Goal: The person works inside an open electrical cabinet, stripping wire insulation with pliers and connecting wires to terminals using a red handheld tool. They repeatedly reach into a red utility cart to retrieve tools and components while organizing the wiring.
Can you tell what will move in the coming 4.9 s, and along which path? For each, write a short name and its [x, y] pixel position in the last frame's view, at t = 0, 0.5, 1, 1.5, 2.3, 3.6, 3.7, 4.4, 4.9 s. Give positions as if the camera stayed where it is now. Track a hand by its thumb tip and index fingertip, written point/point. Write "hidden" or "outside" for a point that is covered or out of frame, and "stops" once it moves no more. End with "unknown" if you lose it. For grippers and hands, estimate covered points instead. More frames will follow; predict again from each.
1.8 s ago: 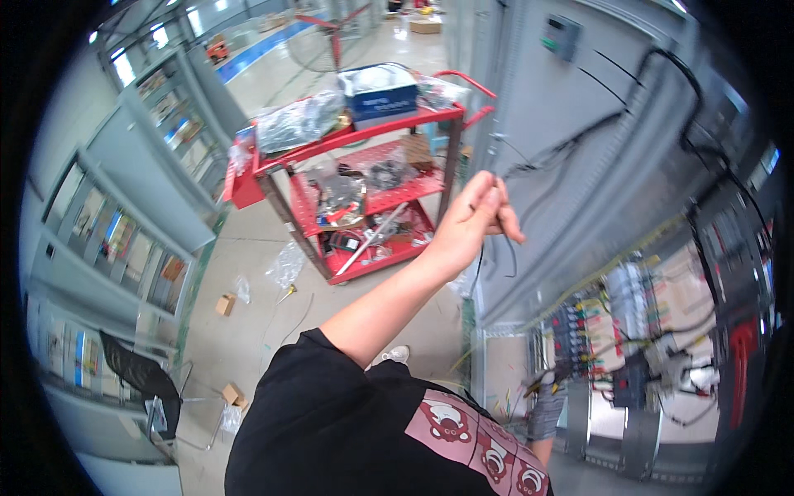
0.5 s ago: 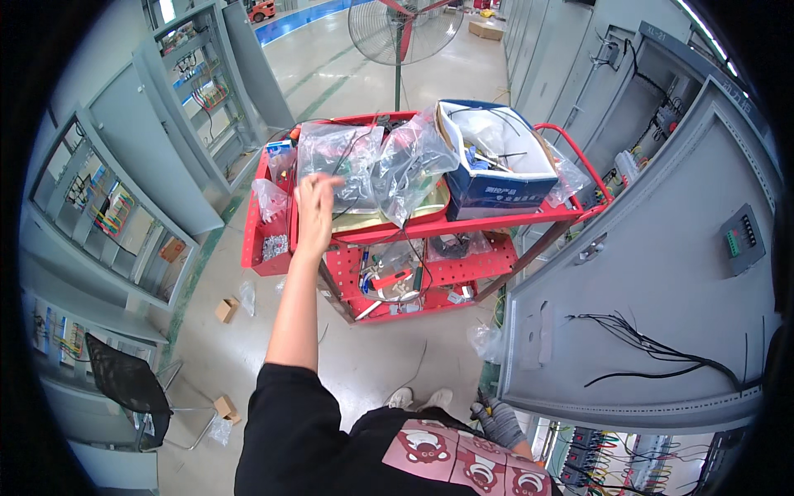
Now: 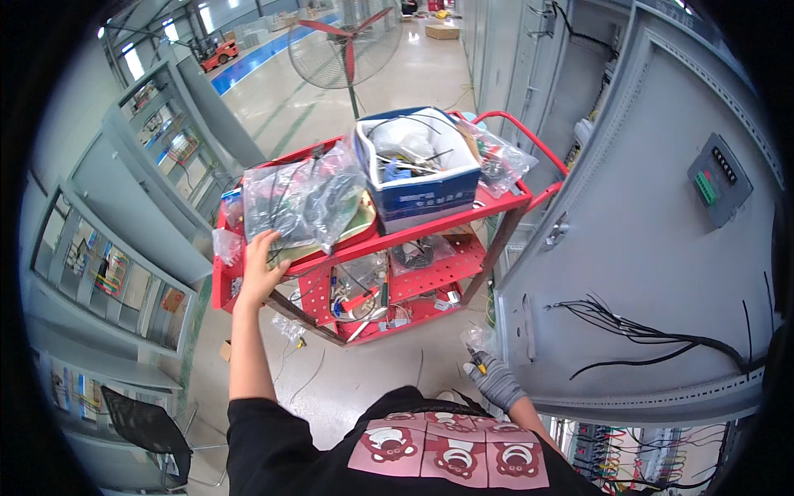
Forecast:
orange-handled wire stripper: hidden hidden hidden hidden [422, 113] [428, 109] [444, 83] [448, 162] [588, 448]
yellow-handled cutting pliers: [476, 361] [500, 209] hidden hidden hidden [488, 202] [488, 202] hidden hidden
left hand: [281, 264]/[275, 237] [277, 243]/[280, 228] [306, 221]/[303, 200] [315, 251]/[315, 239] [303, 232]/[293, 231] [296, 201]/[299, 197] [305, 187]/[308, 181] [385, 183]/[381, 183] [568, 394]/[570, 394]
right hand: [464, 366]/[474, 354] [496, 224]/[505, 200] [484, 188]/[486, 177] [472, 197]/[471, 182] [473, 136]/[470, 133] [428, 112]/[432, 105] [450, 86]/[456, 81] [440, 187]/[436, 182] [548, 477]/[597, 460]

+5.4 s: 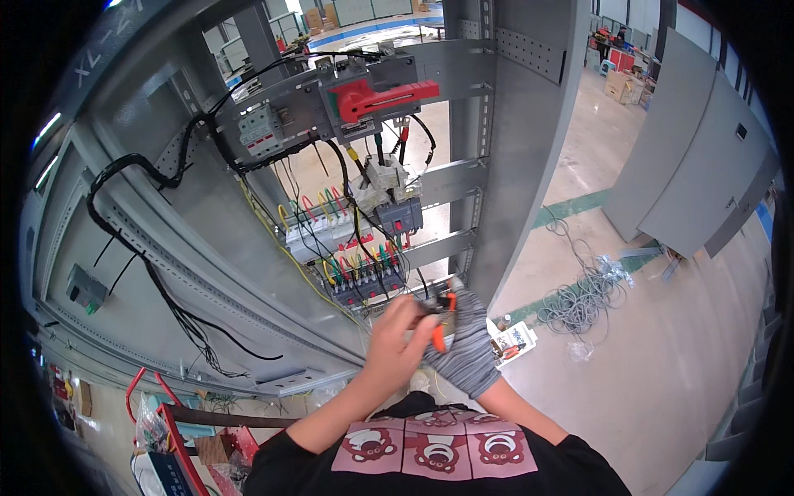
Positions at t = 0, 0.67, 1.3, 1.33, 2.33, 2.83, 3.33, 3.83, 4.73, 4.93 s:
orange-handled wire stripper: [440, 317] [480, 233] [499, 171] [500, 170] [470, 170] [472, 169] [474, 173] [477, 182] [480, 202] [479, 206]
thin black lead wire: [432, 144] [434, 152] [438, 128] [438, 129] [433, 133] [435, 132] [434, 132] [438, 134] [430, 136] [430, 136]
left hand: [427, 321]/[428, 318] [418, 188]/[422, 179] [465, 151]/[469, 150] [464, 148]/[468, 149] [446, 156]/[449, 152] [449, 154]/[451, 151] [451, 154]/[453, 154] [451, 154]/[452, 155] [390, 189]/[406, 173] [392, 185]/[405, 173]
right hand: [430, 334]/[455, 289] [462, 234]/[469, 224] [485, 180]/[493, 162] [488, 178]/[497, 158] [481, 185]/[488, 158] [483, 185]/[490, 160] [484, 191]/[490, 170] [470, 197]/[471, 185] [466, 219]/[465, 196] [468, 220]/[466, 198]

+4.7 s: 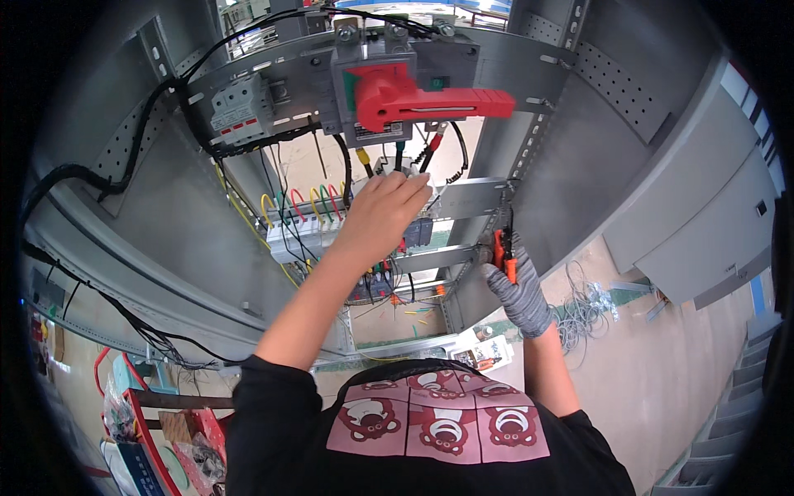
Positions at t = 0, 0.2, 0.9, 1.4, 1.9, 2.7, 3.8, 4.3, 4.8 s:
orange-handled wire stripper: [505, 248] [502, 251] [497, 215] [490, 200] [475, 192] [471, 192] [473, 197] [500, 204] [473, 193]
thin black lead wire: [413, 171] [419, 172] [423, 170] [446, 160] [446, 161] [443, 158] [450, 160] [459, 164] [448, 161]
left hand: [400, 208]/[424, 191] [403, 204]/[423, 192] [400, 200]/[423, 192] [447, 165]/[445, 161] [447, 170]/[450, 165] [447, 168]/[447, 167] [451, 166]/[450, 170] [454, 172]/[460, 168] [445, 170]/[452, 165]
right hand: [486, 266]/[489, 235] [486, 267]/[489, 237] [492, 233]/[509, 206] [484, 219]/[500, 197] [478, 216]/[493, 185] [473, 218]/[489, 188] [468, 217]/[474, 201] [479, 225]/[477, 210] [473, 218]/[491, 188]

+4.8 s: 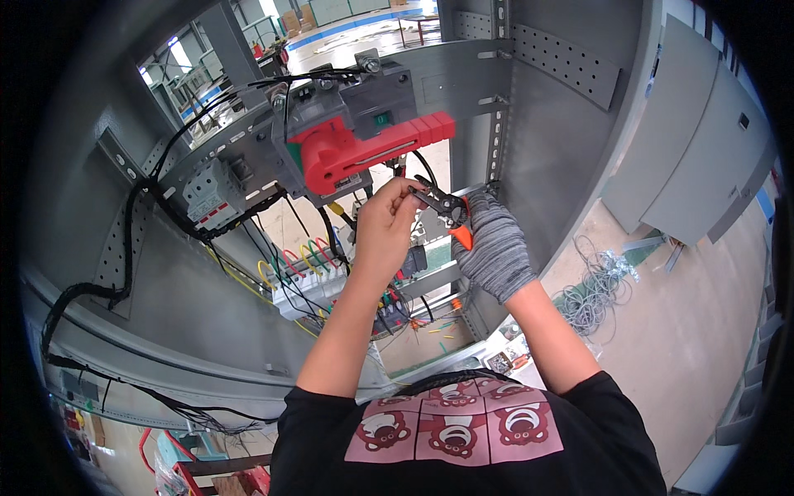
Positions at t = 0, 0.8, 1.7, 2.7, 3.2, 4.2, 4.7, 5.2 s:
orange-handled wire stripper: [452, 211] [452, 212] [507, 244] [460, 227] [444, 221] [448, 228] [444, 229] [458, 252]
thin black lead wire: hidden hidden [339, 259] [407, 207] [403, 203] [406, 198] [403, 202] [409, 222]
left hand: [416, 198]/[422, 190] [420, 198]/[421, 200] [340, 266]/[333, 256] [404, 214]/[406, 205] [405, 212]/[411, 204] [412, 214]/[412, 219] [412, 216]/[409, 224] [403, 229]/[409, 223]
right hand: [458, 235]/[467, 200] [460, 232]/[466, 208] [491, 261]/[494, 233] [461, 251]/[470, 213] [456, 245]/[460, 209] [450, 251]/[462, 216] [452, 252]/[460, 219] [452, 281]/[432, 257]

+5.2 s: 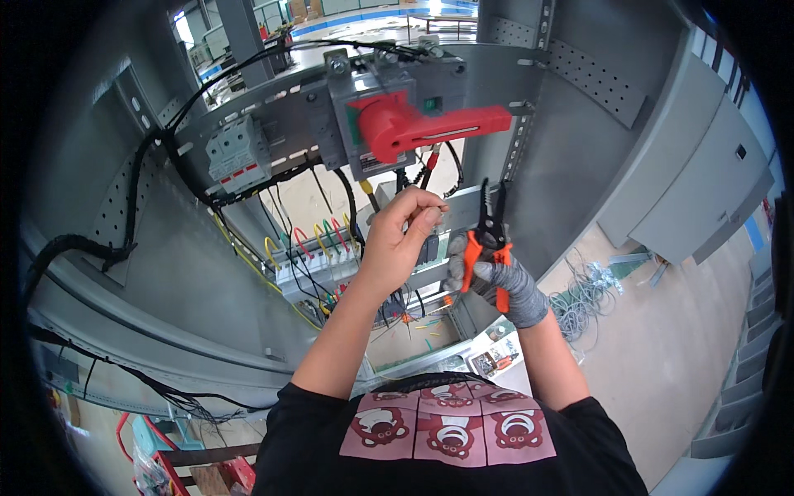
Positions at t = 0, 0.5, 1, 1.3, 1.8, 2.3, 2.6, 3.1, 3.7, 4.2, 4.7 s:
orange-handled wire stripper: [490, 241] [426, 362] outside [204, 484] [148, 459] [155, 466] [159, 473] stops
left hand: [434, 214]/[439, 209] [394, 353]/[387, 338] outside outside unknown
right hand: [480, 269]/[455, 246] [434, 384]/[416, 366] outside/[339, 489] [219, 479]/[228, 474] [161, 462]/[155, 455] [170, 470]/[165, 466] [166, 471]/[164, 469] [153, 468]/[153, 466] [145, 495]/[143, 495] unknown

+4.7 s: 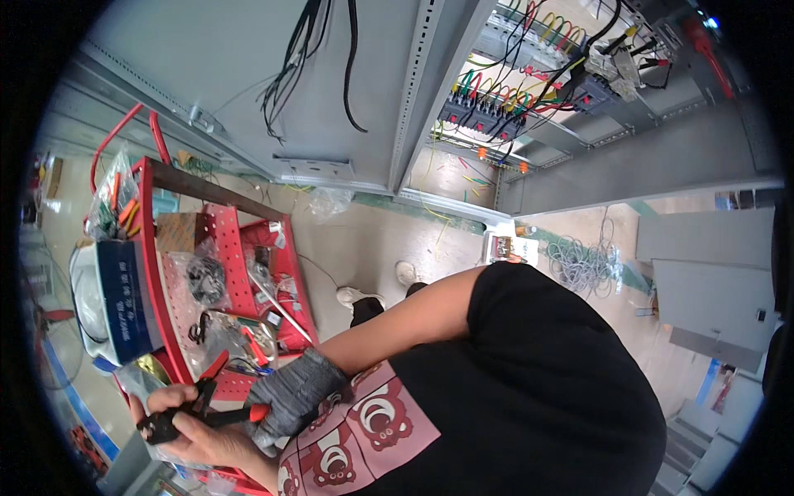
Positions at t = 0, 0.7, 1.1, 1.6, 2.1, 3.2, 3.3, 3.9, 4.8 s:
red and black crimping pliers: [192, 412] [255, 312] [182, 367] [162, 387] [183, 363] [385, 237] [389, 235] [437, 233] [390, 223]
left hand: [175, 403]/[135, 389] [232, 433]/[211, 430] outside [185, 484]/[181, 481] [164, 445]/[147, 434] [212, 386]/[206, 384] [229, 376]/[222, 372] [358, 352]/[352, 344] [252, 359]/[242, 348]
right hand: [269, 438]/[273, 431] [283, 385]/[297, 382] [228, 429]/[240, 418] [200, 442]/[219, 425] [198, 427]/[216, 412] [355, 325]/[363, 333] [359, 324]/[366, 332] [406, 300]/[407, 316] [370, 292]/[374, 299]

